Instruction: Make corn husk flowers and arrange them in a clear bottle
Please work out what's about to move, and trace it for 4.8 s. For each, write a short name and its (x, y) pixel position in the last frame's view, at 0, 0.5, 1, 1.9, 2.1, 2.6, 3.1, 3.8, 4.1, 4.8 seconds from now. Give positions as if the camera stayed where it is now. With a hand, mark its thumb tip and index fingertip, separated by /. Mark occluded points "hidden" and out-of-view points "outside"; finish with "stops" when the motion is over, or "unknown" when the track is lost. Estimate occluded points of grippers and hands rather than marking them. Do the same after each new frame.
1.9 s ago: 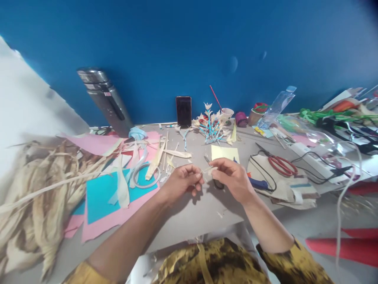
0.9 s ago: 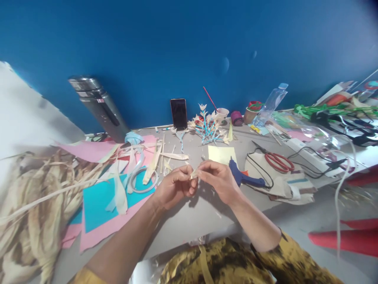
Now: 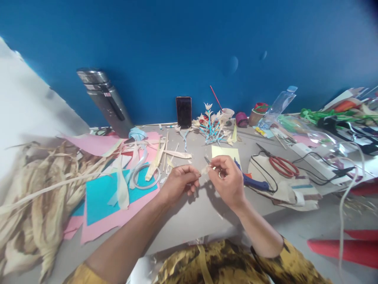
small corn husk flower: (204, 172) (205, 175) (201, 172) (205, 180) (206, 177) (205, 176) (206, 178) (206, 176) (205, 175) (192, 164)
left hand: (201, 177)/(198, 178) (202, 181)/(199, 182) (204, 177)/(201, 184) (207, 183)/(205, 191) (207, 180)/(205, 187) (203, 177)/(204, 177) (205, 181)/(202, 184) (205, 178)/(202, 182) (204, 175)/(201, 179) (193, 170)/(188, 175)
right hand: (211, 169)/(212, 164) (210, 172)/(205, 170) (211, 173)/(207, 173) (204, 173)/(209, 181) (207, 170)/(209, 178) (206, 172)/(205, 180) (207, 172)/(209, 181) (210, 170)/(209, 174) (212, 171)/(209, 175) (215, 170)/(211, 169)

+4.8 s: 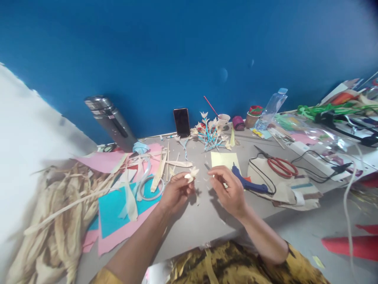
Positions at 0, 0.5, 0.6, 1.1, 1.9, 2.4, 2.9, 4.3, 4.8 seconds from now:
small corn husk flower: (192, 174) (189, 175) (189, 175) (186, 171) (193, 174) (209, 179) (202, 177) (206, 184) (206, 183)
blue hot glue gun: (244, 182) (244, 182) (244, 182) (241, 182) (253, 179) (246, 183) (266, 173) (236, 197) (236, 197)
yellow paper sheet: (225, 162) (225, 162) (225, 162) (225, 162) (231, 160) (228, 169) stops
left hand: (193, 180)/(189, 185) (193, 180)/(188, 185) (193, 180)/(190, 183) (189, 175)/(188, 178) (194, 180)/(193, 180) (210, 185)/(207, 182) (204, 184)/(200, 184) (206, 182)/(206, 188) (205, 183)/(206, 184)
right hand: (213, 179)/(209, 178) (213, 182)/(210, 185) (206, 182)/(204, 185) (249, 187)/(247, 181) (258, 186)/(254, 178) (253, 190)/(245, 182) (265, 184)/(258, 173) (240, 201)/(230, 199) (240, 202)/(232, 200)

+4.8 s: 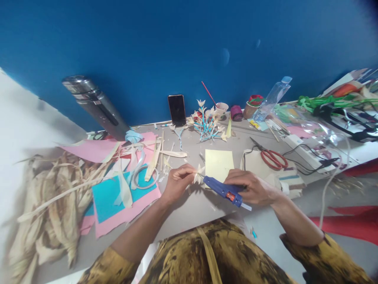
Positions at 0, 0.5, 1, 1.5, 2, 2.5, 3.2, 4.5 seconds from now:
small corn husk flower: (198, 175) (200, 175) (200, 175) (194, 172) (200, 176) (204, 181) (203, 185) (200, 181)
blue hot glue gun: (227, 191) (228, 191) (228, 191) (230, 180) (231, 172) (227, 167) stops
left hand: (197, 175)/(199, 176) (197, 176)/(199, 178) (196, 176)/(198, 180) (194, 173)/(194, 177) (200, 176)/(199, 180) (201, 180)/(204, 184) (204, 183)/(203, 187) (197, 183)/(197, 182)
right hand: (230, 193)/(223, 191) (232, 195)/(225, 192) (232, 193)/(226, 193) (236, 185)/(229, 177) (238, 178)/(232, 170) (219, 180)/(215, 176) (208, 181)/(206, 185) (204, 178)/(201, 179)

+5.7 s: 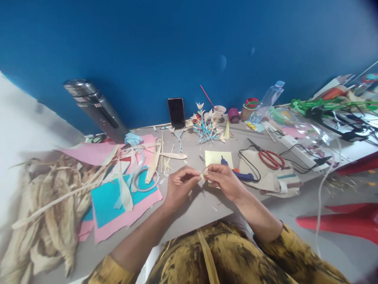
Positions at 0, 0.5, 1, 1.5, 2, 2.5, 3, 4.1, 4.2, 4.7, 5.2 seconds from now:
small corn husk flower: (202, 178) (200, 177) (202, 176) (200, 176) (200, 175) (195, 170) (189, 169) (180, 160) (182, 162) (183, 161) (190, 165)
left hand: (200, 178)/(199, 177) (197, 175)/(199, 177) (199, 176)/(198, 181) (202, 179)/(199, 185) (200, 175)/(196, 178) (195, 172)/(191, 173) (194, 173)/(191, 175) (183, 164)/(179, 167) (187, 166)/(182, 168) (187, 167)/(183, 169) (192, 170)/(189, 173)
right hand: (203, 174)/(205, 178) (201, 173)/(204, 177) (207, 163)/(204, 169) (200, 174)/(199, 176) (201, 171)/(202, 174) (220, 183)/(220, 189) (224, 189)/(224, 194) (195, 188)/(194, 191) (199, 184)/(199, 187) (194, 200)/(197, 202) (207, 171)/(201, 174)

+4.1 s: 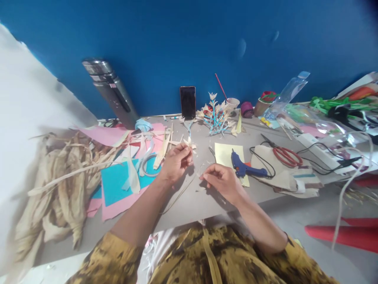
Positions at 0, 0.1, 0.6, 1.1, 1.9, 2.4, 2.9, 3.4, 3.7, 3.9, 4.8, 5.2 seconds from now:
small corn husk flower: (190, 146) (192, 148) (193, 147) (201, 152) (205, 158) (206, 157) (203, 156) (200, 156) (204, 159) (205, 160) (208, 159) (197, 155)
left hand: (193, 150)/(188, 153) (197, 152)/(192, 155) (197, 153)/(192, 156) (202, 157)/(198, 160) (204, 159)/(202, 158) (206, 159)/(203, 161) (202, 157)/(199, 162) (203, 157)/(199, 159) (202, 157)/(200, 161) (205, 159)/(202, 162) (208, 162)/(203, 162) (203, 161)/(196, 159)
right hand: (204, 177)/(202, 180) (208, 172)/(208, 175) (201, 190)/(204, 193) (219, 157)/(213, 160) (213, 155)/(207, 154) (214, 155)/(208, 154) (221, 153)/(219, 150) (217, 162)/(214, 163) (210, 164)/(210, 160) (212, 161)/(209, 162) (215, 162)/(212, 160) (223, 179)/(221, 181)

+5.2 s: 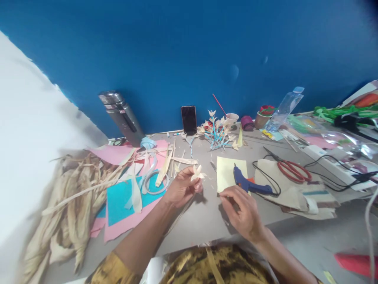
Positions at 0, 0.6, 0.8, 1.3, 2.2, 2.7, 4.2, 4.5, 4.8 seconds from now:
small corn husk flower: (197, 173) (200, 176) (199, 174) (205, 174) (208, 179) (209, 178) (209, 181) stops
left hand: (202, 180)/(196, 177) (201, 177)/(197, 178) (203, 180)/(198, 177) (206, 178)/(202, 179) (208, 181)/(205, 186) (209, 181)/(205, 186) (211, 187)/(207, 185) stops
right hand: (225, 198)/(222, 201) (227, 205)/(224, 208) (237, 199)/(235, 201) (211, 190)/(210, 182) (204, 184)/(207, 180) (205, 185)/(208, 180) (211, 180)/(211, 185) stops

